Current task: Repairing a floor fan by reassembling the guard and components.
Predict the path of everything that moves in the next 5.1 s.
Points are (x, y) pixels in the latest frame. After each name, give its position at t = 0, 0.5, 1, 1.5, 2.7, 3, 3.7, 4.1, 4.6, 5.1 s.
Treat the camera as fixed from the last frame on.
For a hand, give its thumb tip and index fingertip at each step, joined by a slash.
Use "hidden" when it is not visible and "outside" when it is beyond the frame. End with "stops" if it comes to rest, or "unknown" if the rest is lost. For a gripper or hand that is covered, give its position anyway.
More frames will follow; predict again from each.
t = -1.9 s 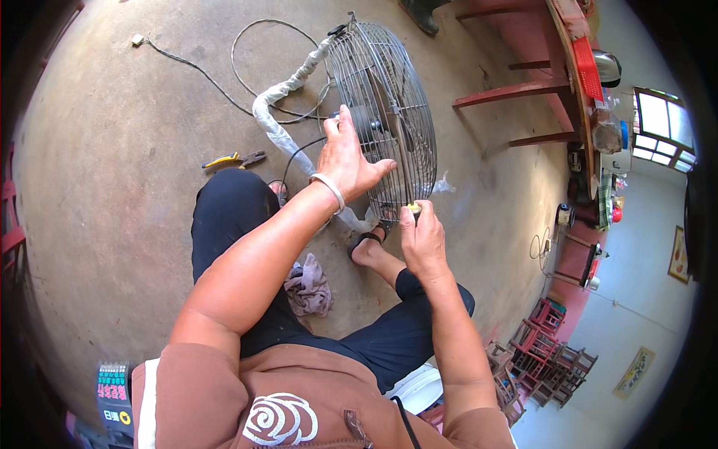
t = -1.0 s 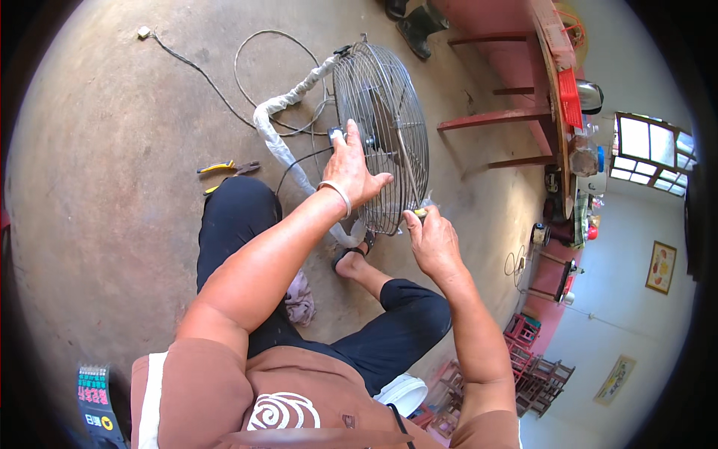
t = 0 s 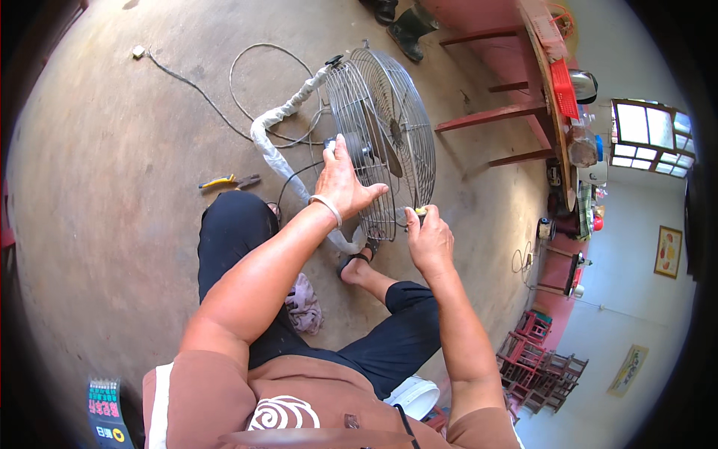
metal floor fan with wrapped stand: (357, 144) (347, 167) (342, 172) (325, 166) (347, 171) (331, 171) (325, 177) (324, 177) (326, 183) (331, 202)
round wire front fan guard: (404, 135) (414, 142) (419, 150) (415, 148) (413, 138) (397, 151) (357, 165) (351, 152) (387, 159) (394, 173)
yellow and black screwdriver: (418, 207) (438, 211) (443, 220) (443, 215) (461, 202) (448, 223) (397, 305) (387, 95) (411, 117) (423, 200)
left hand: (382, 191)/(335, 135) (353, 187)/(303, 155) (332, 187)/(291, 161) (300, 187)/(264, 158) (318, 169)/(281, 168) (307, 192)/(258, 178) (322, 206)/(284, 181) (325, 216)/(287, 193) (321, 200)/(277, 207) (308, 196)/(266, 197)
right hand: (408, 212)/(423, 218) (433, 215)/(443, 224) (437, 228)/(443, 232) (441, 236)/(445, 240) (454, 222)/(457, 222) (443, 242)/(445, 243) (396, 328)/(413, 323) (356, 132)/(403, 114) (405, 153)/(428, 131) (419, 230)/(443, 210)

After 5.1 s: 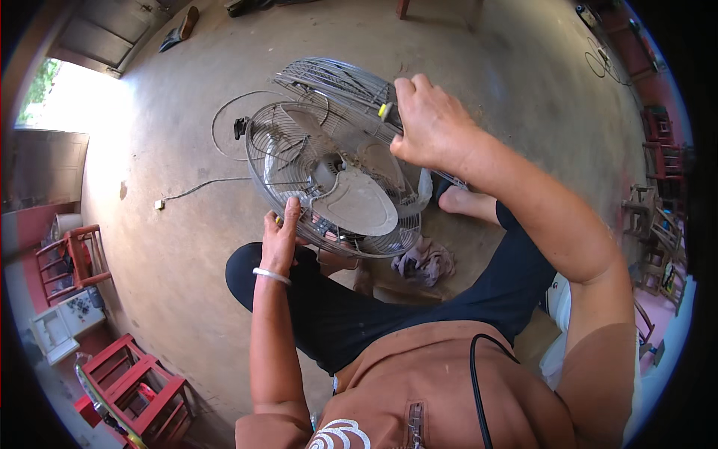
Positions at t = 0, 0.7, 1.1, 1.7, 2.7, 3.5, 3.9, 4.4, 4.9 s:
metal floor fan with wrapped stand: (331, 177) (360, 176) (385, 181) (452, 181) (488, 203) (474, 175) (458, 164) (438, 165) (390, 172)
round wire front fan guard: (361, 103) (414, 148) (438, 160) (482, 188) (466, 200) (448, 187) (446, 180) (407, 190) (375, 205)
yellow and black screwdriver: (379, 109) (482, 216) (492, 251) (485, 286) (525, 181) (489, 225) (472, 233) (510, 169) (473, 144)
left hand: (293, 198)/(289, 215) (368, 229)/(331, 230) (426, 260)/(377, 249) (508, 249)/(452, 185) (490, 235)/(451, 194) (431, 200)/(425, 125) (374, 165)/(395, 120) (295, 196)/(328, 149) (262, 232)/(260, 200)
right hand: (404, 136)/(411, 96) (479, 231)/(494, 185) (477, 262)/(499, 228) (469, 292)/(488, 267) (526, 190)/(518, 176) (479, 234)/(491, 217) (466, 250)/(477, 224) (501, 175)/(504, 169) (470, 160)/(465, 149)

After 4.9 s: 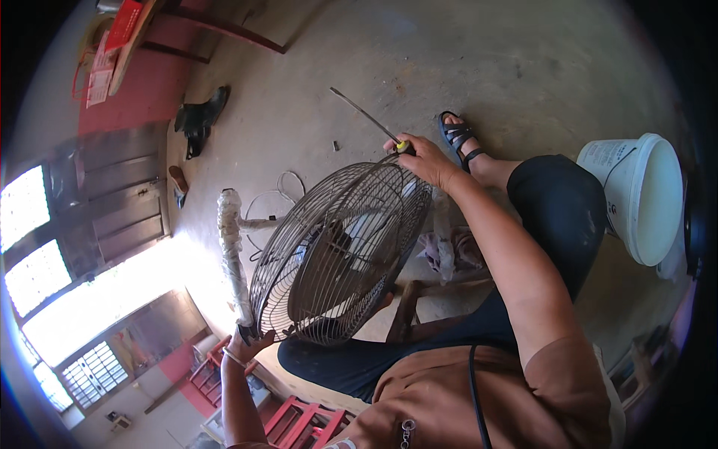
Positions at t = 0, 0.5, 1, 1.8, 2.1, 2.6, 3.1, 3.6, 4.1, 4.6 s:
metal floor fan with wrapped stand: (323, 247) (333, 262) (346, 265) (340, 255) (340, 257) (343, 257) (338, 249) (333, 246) (355, 266) (362, 273)
round wire front fan guard: (359, 253) (366, 278) (366, 295) (363, 282) (362, 282) (360, 279) (353, 266) (350, 263) (380, 296) (391, 300)
yellow and black screwdriver: (393, 138) (407, 173) (435, 222) (462, 207) (459, 210) (456, 198) (451, 191) (437, 196) (446, 210) (468, 213)
left hand: (273, 334)/(266, 314) (285, 343)/(274, 329) (278, 320)/(269, 306) (264, 306)/(255, 291) (255, 307)/(249, 292) (264, 308)/(255, 295) (264, 309)/(259, 301) (273, 315)/(266, 303) (297, 345)/(290, 334) (302, 339)/(296, 327)
right hand: (400, 159)/(391, 149) (414, 192)/(411, 187) (444, 242)/(439, 232) (452, 223)/(447, 225) (451, 222)/(447, 228) (445, 209)/(441, 218) (440, 201)/(436, 191) (428, 208)/(425, 190) (443, 232)/(433, 212) (461, 239)/(454, 219)

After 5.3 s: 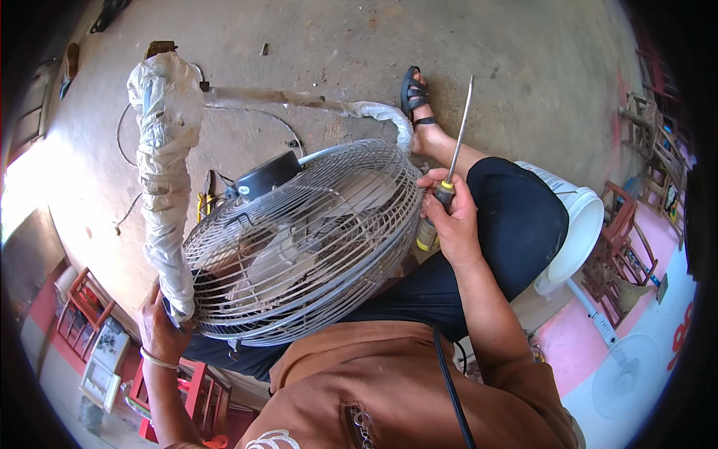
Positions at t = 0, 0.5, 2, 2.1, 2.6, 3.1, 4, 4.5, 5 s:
metal floor fan with wrapped stand: (286, 219) (283, 211) (277, 197) (279, 195) (299, 204) (302, 212) (286, 183) (289, 170) (371, 109)
round wire front fan guard: (323, 267) (316, 254) (302, 199) (304, 198) (341, 185) (352, 217) (337, 149) (346, 150) (401, 97)
yellow and black screwdriver: (449, 180) (433, 167) (384, 169) (385, 167) (400, 165) (387, 218) (350, 218) (357, 214) (424, 174)
left hand: (179, 317)/(174, 278) (181, 299)/(171, 277) (231, 304)/(199, 268) (238, 299)/(205, 264) (267, 287)/(230, 268) (265, 275)/(228, 253) (282, 301)/(229, 250) (289, 239)/(215, 159) (454, 82)/(311, 28)
right hand: (426, 199)/(431, 174) (413, 178)/(418, 163) (376, 158)/(377, 146) (378, 153)/(380, 139) (405, 137)/(411, 125) (382, 193)/(379, 192) (343, 186)/(341, 182) (356, 179)/(351, 176) (410, 165)/(416, 156)

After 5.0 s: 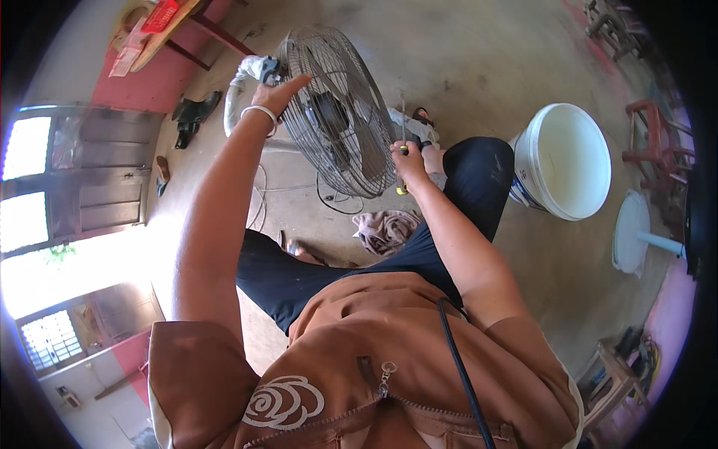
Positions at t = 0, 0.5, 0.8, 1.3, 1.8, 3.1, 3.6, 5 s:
metal floor fan with wrapped stand: (328, 114) (340, 114) (334, 109) (313, 119) (326, 122) (282, 164) (291, 180) (292, 176)
round wire front fan guard: (359, 112) (379, 107) (373, 101) (351, 108) (362, 116) (301, 153) (302, 168) (296, 178)
yellow and black screwdriver: (404, 152) (398, 163) (390, 153) (370, 151) (365, 171) (352, 140) (397, 176) hidden
left hand: (310, 78)/(285, 92) (344, 55)/(315, 73) (333, 56)/(312, 78) (309, 67)/(290, 98) (324, 88)/(300, 103) (224, 187)/(235, 192) (231, 214)/(241, 209) (226, 216)/(239, 218)
right hand: (389, 148)/(393, 143) (381, 181)/(403, 142) (370, 176)/(403, 131) (354, 179)/(390, 130) (342, 193)/(385, 147) (361, 156)/(363, 149) (403, 184)/(410, 180) (355, 125)/(355, 139)

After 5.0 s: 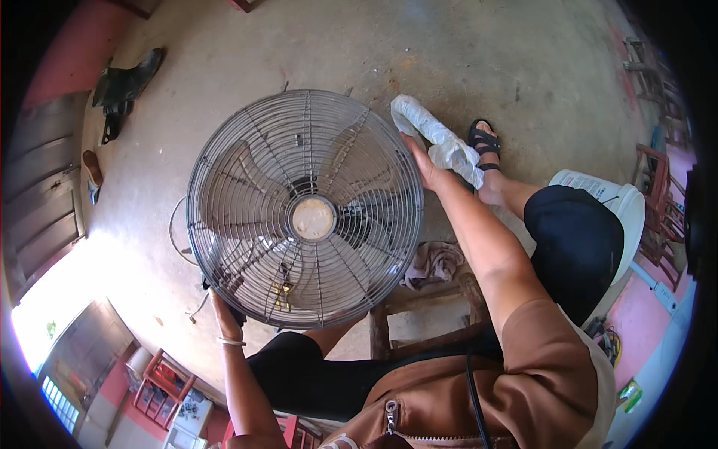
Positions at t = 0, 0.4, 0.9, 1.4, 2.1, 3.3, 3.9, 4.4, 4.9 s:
metal floor fan with wrapped stand: (305, 211) (318, 214) (350, 219) (339, 201) (322, 209) (273, 266) (259, 325) (287, 340) (278, 365)
round wire front fan guard: (312, 216) (328, 216) (359, 214) (322, 223) (293, 243) (249, 293) (256, 344) (261, 360) (259, 384)
left hand: (209, 287)/(225, 274) (206, 281)/(224, 256) (218, 247)/(252, 233) (213, 257)/(242, 252) (201, 264)/(223, 260) (404, 288)/(324, 291) (368, 299)/(281, 324) (375, 332)/(309, 350) (350, 372)/(308, 374)
right hand: (405, 130)/(389, 142) (471, 135)/(444, 132) (505, 167)/(479, 161) (488, 172)/(472, 148) (461, 191)/(442, 169) (366, 196)/(364, 178) (240, 295)/(239, 262) (291, 342)/(273, 319) (320, 385)/(297, 377)

